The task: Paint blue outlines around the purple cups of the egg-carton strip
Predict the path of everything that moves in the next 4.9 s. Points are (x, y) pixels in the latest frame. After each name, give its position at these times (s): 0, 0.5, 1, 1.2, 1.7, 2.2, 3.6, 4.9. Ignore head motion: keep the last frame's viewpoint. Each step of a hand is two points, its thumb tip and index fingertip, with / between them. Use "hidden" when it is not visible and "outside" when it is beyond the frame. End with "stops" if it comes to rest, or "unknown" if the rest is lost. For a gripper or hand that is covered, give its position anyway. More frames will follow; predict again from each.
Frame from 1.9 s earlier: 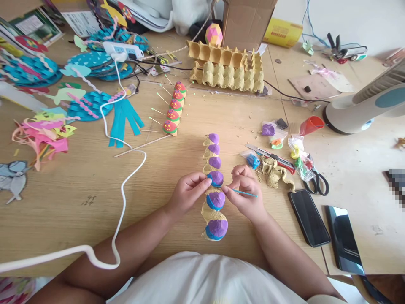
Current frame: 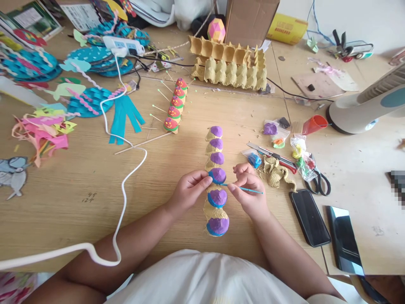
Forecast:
right hand: (228, 185)/(235, 191) (226, 182)/(231, 190) (226, 183)/(232, 190) (226, 183)/(232, 190) (222, 187)/(228, 191) stops

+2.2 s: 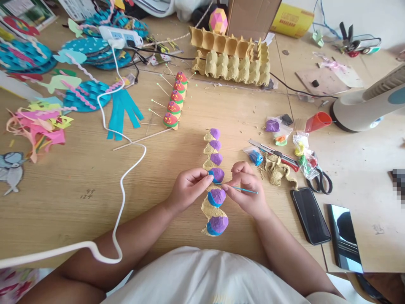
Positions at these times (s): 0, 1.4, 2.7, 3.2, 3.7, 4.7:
thin blue sculpting tool: (242, 189) (240, 188) (241, 189) (241, 189) (241, 190) (249, 170)
left hand: (213, 176)/(209, 185) (215, 177)/(210, 186) (214, 176)/(208, 186) (214, 177)/(208, 187) (214, 177)/(208, 187) (210, 173)/(210, 177)
right hand: (222, 185)/(227, 189) (221, 184)/(227, 189) (221, 184)/(228, 188) (221, 184)/(228, 188) (221, 184)/(227, 190) (244, 165)/(242, 169)

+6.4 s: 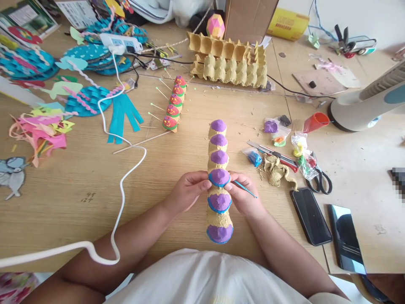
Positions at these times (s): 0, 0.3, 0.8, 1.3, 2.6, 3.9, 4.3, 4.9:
purple-topped egg-carton strip: (219, 178) (217, 178) (218, 178) (219, 178) (221, 177) (208, 174) (208, 175) (214, 178)
thin blue sculpting tool: (244, 187) (241, 188) (243, 186) (245, 187) (244, 188) (240, 194) (237, 195) (244, 193)
left hand: (212, 183)/(216, 185) (210, 177)/(215, 182) (207, 175)/(215, 185) (210, 175)/(211, 185) (215, 181)/(217, 182) (204, 169)/(205, 179) (204, 169)/(204, 181) (212, 176)/(208, 184)
right hand: (224, 185)/(225, 183) (222, 188)/(223, 186) (229, 182)/(226, 183) (229, 179)/(225, 184) (227, 182)/(224, 182) (235, 181)/(213, 181) (233, 181)/(207, 184) (225, 185)/(224, 164)

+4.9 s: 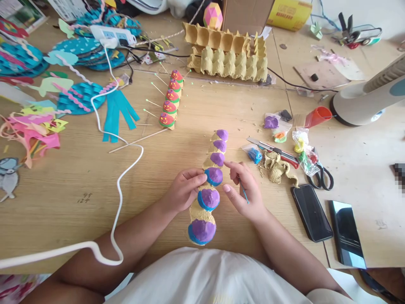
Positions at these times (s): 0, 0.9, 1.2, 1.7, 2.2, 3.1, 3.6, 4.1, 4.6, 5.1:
purple-topped egg-carton strip: (213, 177) (216, 181) (216, 181) (216, 183) (216, 183) (216, 184) (216, 185) (217, 182) (217, 179) (216, 174)
thin blue sculpting tool: (244, 192) (242, 192) (243, 192) (239, 190) (239, 189) (235, 190) (236, 189) (238, 189) (241, 190) (242, 188)
left hand: (211, 174)/(207, 182) (214, 180)/(210, 189) (210, 179)/(211, 188) (214, 181)/(213, 193) (215, 181)/(214, 193) (215, 182)/(212, 196) (214, 181)/(210, 195) (212, 177)/(213, 188) (212, 175)/(213, 185) (212, 169)/(216, 177)
right hand: (224, 183)/(223, 162) (216, 190)/(216, 175) (217, 188)/(218, 175) (213, 192)/(216, 178) (214, 190)/(218, 180) (215, 188)/(216, 176) (218, 184)/(218, 174) (215, 186)/(217, 174) (217, 185)/(217, 172) (220, 184)/(218, 165)

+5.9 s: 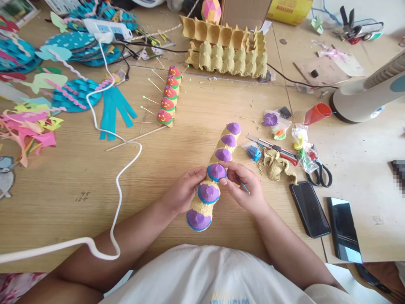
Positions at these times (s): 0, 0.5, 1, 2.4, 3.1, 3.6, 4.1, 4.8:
purple-topped egg-carton strip: (216, 173) (216, 174) (215, 174) (216, 170) (217, 167) (216, 166) (212, 163) (212, 163)
thin blue sculpting tool: (244, 187) (244, 187) (244, 189) (253, 175) (239, 176) (233, 174) (232, 172) (229, 170)
small bag of blue clay: (254, 152) (254, 152) (254, 152) (254, 152) (254, 152) (254, 152) (251, 152) (229, 164)
left hand: (212, 169)/(215, 178) (211, 169)/(215, 177) (212, 169)/(214, 177) (209, 169)/(212, 175) (207, 166)/(213, 166) (202, 167)/(204, 166) (202, 167)/(205, 161) (201, 167)/(205, 157)
right hand: (220, 179)/(217, 166) (220, 179)/(216, 165) (217, 181)/(218, 165) (234, 162)/(229, 161) (222, 171)/(220, 172) (229, 166)/(227, 164) (249, 155)/(251, 147) (230, 167)/(227, 160)

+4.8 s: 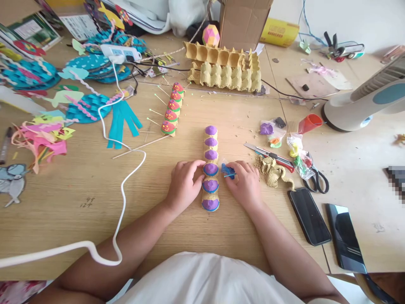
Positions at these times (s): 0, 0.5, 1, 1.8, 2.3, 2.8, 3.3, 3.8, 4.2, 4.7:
thin blue sculpting tool: (228, 177) (237, 186) (236, 194) (221, 195) hidden hidden hidden hidden (229, 206) (227, 211)
small bag of blue clay: (228, 171) (221, 174) (218, 182) (216, 194) (221, 196) (221, 189) (219, 189) (220, 187) (220, 180) (218, 180)
left hand: (201, 174)/(205, 164) (205, 175)/(207, 168) (207, 180)/(206, 179) (207, 187)/(208, 190) (208, 191)/(211, 193) (206, 184)/(210, 181) (207, 184)/(213, 190) (212, 191)/(214, 193) (214, 193)/(218, 194) (211, 190)/(213, 194)
right hand: (229, 174)/(226, 167) (225, 179)/(227, 175) (223, 183)/(225, 185) (212, 212)/(211, 184) (213, 218)/(210, 183) (215, 200)/(215, 171) (218, 189)/(213, 171) (222, 190)/(212, 174) (213, 198)/(224, 196) (219, 193)/(221, 200)

